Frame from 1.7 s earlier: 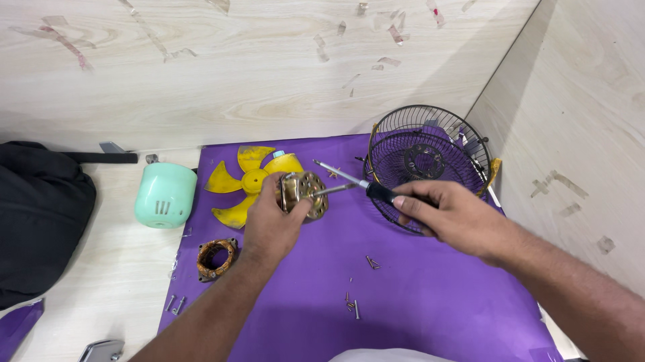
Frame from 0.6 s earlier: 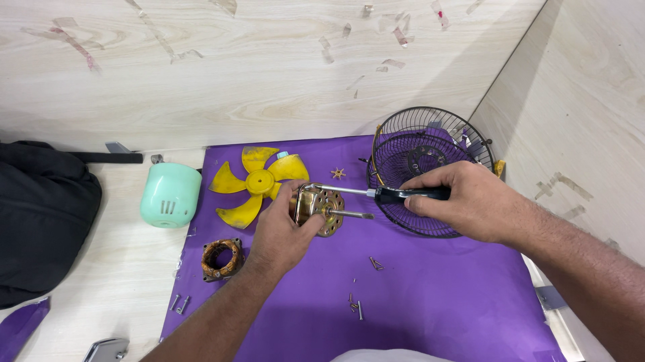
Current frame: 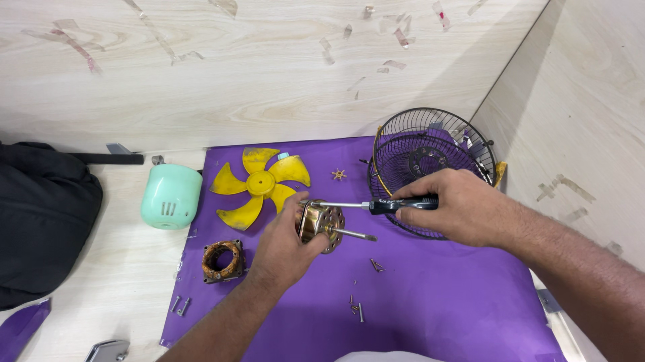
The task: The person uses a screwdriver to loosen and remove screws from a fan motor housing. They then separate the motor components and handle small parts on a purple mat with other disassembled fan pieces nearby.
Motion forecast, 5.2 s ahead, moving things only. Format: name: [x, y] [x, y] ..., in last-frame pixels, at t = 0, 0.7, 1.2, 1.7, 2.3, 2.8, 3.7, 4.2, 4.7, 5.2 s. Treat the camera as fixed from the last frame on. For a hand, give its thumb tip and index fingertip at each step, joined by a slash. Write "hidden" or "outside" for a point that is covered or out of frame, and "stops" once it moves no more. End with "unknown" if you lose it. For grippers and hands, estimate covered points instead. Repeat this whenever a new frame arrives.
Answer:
brass-coloured fan motor with shaft: [321, 225] [312, 276] [312, 283] [313, 284] [312, 283] [313, 284] [315, 284] [317, 286] [315, 284] [309, 274]
black-handled screwdriver: [378, 206] [361, 252] [360, 258] [360, 255] [359, 255] [361, 254] [360, 250] [365, 253] [360, 252] [373, 225]
left hand: [323, 238]/[303, 197] [317, 290]/[289, 253] [317, 297]/[292, 263] [318, 299]/[293, 261] [317, 297]/[292, 261] [317, 299]/[290, 261] [319, 302]/[293, 261] [321, 306]/[294, 257] [319, 300]/[293, 261] [316, 284]/[287, 250]
right hand: [396, 218]/[396, 204] [378, 249]/[382, 248] [377, 240]/[381, 256] [378, 249]/[384, 249] [387, 216]/[383, 246] [389, 219]/[385, 237] [385, 242]/[385, 231] [385, 223]/[390, 244] [382, 243]/[380, 229] [392, 219]/[393, 219]

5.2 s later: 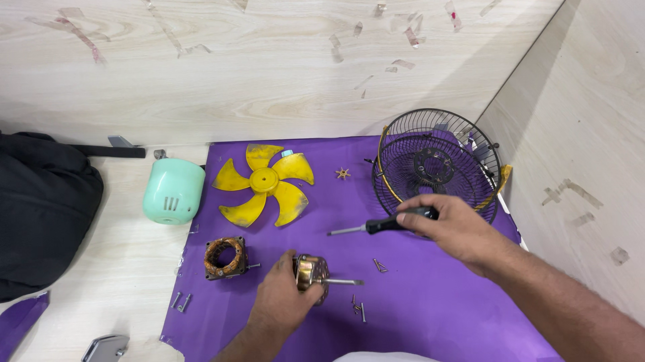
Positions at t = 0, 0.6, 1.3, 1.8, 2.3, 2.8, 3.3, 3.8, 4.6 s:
brass-coloured fan motor with shaft: [311, 275] [312, 216] [313, 216] [311, 220] [316, 279] [313, 285] [311, 282] stops
black-handled screwdriver: [378, 226] [382, 187] [374, 191] [371, 196] [369, 249] [365, 257] stops
left hand: [319, 285]/[289, 250] [316, 229]/[289, 196] [316, 229]/[288, 195] [316, 232]/[286, 196] [324, 293]/[295, 249] [318, 300]/[293, 266] [316, 301]/[294, 266] [313, 299]/[289, 261] [311, 303]/[288, 265]
right hand: [398, 221]/[398, 221] [425, 178]/[418, 172] [416, 184]/[407, 177] [407, 202]/[402, 186] [396, 220]/[400, 246] [390, 238]/[391, 250] [392, 242]/[389, 244] [393, 234]/[385, 247] [393, 240]/[390, 240]

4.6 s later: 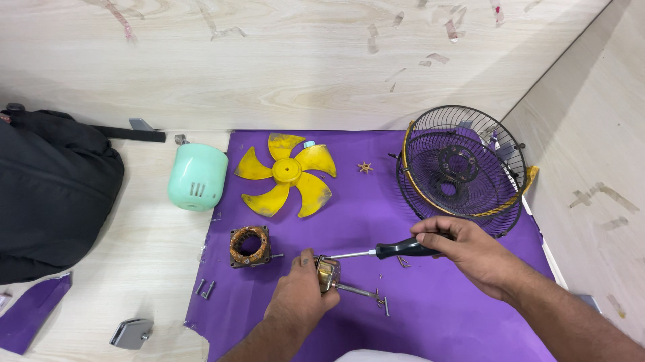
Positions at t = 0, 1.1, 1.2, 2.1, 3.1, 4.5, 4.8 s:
right hand: [418, 235]/[413, 235] [416, 230]/[407, 250] [415, 236]/[407, 251] [408, 228]/[406, 235] [416, 217]/[406, 220] [410, 216]/[409, 245] [407, 207]/[399, 228]

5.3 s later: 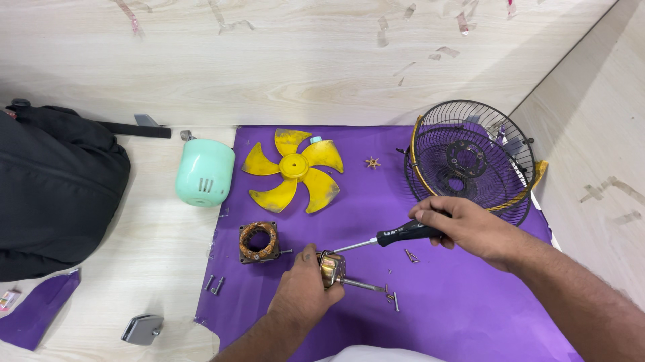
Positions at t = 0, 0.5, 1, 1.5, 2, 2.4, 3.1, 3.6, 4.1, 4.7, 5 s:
brass-coloured fan motor with shaft: [333, 269] [333, 270] [333, 272] [334, 268] [337, 244] [343, 246] [354, 249] [350, 288] [348, 294] stops
black-handled screwdriver: [386, 237] [386, 235] [386, 235] [388, 236] [422, 204] [416, 229] [413, 242] [410, 253] stops
left hand: [338, 289]/[309, 249] [337, 290]/[311, 245] [337, 291]/[315, 248] [338, 286]/[311, 244] [346, 257]/[313, 218] [350, 257]/[318, 217] [368, 267]/[330, 210] [354, 303]/[334, 257] [338, 267]/[336, 263] [338, 266]/[329, 268] [342, 267]/[335, 267]
right hand: [415, 212]/[414, 221] [415, 232]/[411, 221] [418, 237]/[413, 222] [416, 232]/[413, 220] [465, 205]/[453, 195] [444, 251]/[447, 237] [362, 233]/[364, 226] [352, 270]/[354, 270] stops

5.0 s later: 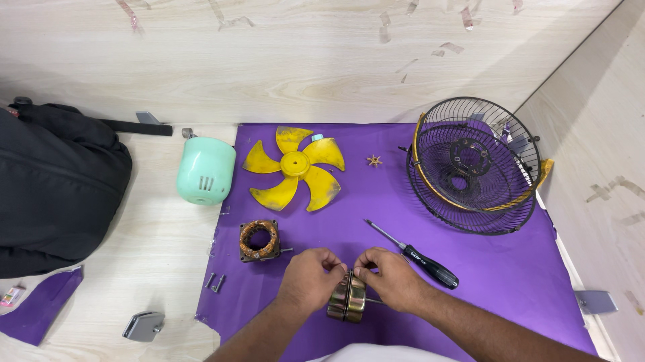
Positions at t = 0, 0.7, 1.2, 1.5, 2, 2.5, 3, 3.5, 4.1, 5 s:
left hand: [343, 267]/[336, 267] [341, 263]/[329, 268] [342, 275]/[336, 274] [340, 268]/[330, 271] [338, 267]/[329, 271] [350, 269]/[340, 270] [360, 251]/[360, 245] [366, 240]/[366, 239] [370, 238]/[368, 234] [364, 233]/[364, 227]
right hand: [357, 272]/[358, 270] [353, 274]/[354, 274] [356, 272]/[357, 276] [355, 273]/[356, 276] [359, 273]/[360, 277] [365, 273]/[365, 274] [384, 241]/[381, 245] [385, 237]/[382, 234] [382, 225]/[377, 232] [378, 227]/[373, 230]

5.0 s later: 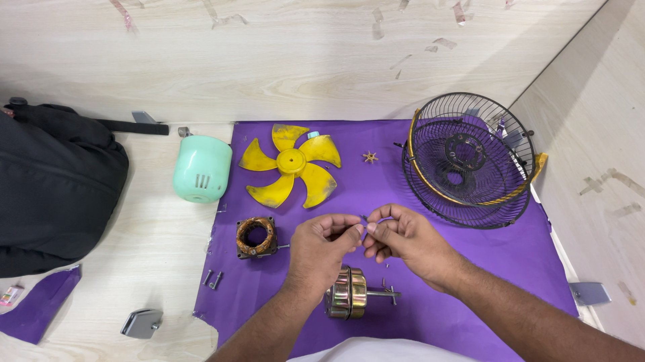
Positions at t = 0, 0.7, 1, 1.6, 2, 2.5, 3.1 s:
brass-coloured fan motor with shaft: [347, 294] [347, 294] [347, 294] [347, 294] [352, 297] [335, 270] [341, 241]
black-handled screwdriver: [366, 219] [366, 219] [366, 219] [366, 219] [366, 219] [366, 219] [420, 258]
small silver motor bolt: [365, 232] [367, 244] [367, 259] [305, 252] [304, 245] [304, 245] hidden
left hand: [359, 230]/[359, 224] [363, 247]/[360, 241] [365, 263]/[361, 258] [323, 260]/[301, 245] [371, 321]/[335, 261] [357, 286]/[321, 248] [339, 241]/[332, 215]
right hand: [373, 224]/[368, 227] [372, 239]/[370, 247] [375, 250]/[371, 258] [395, 252]/[394, 261] [383, 281]/[382, 278] [402, 248]/[402, 244] [427, 264]/[429, 268]

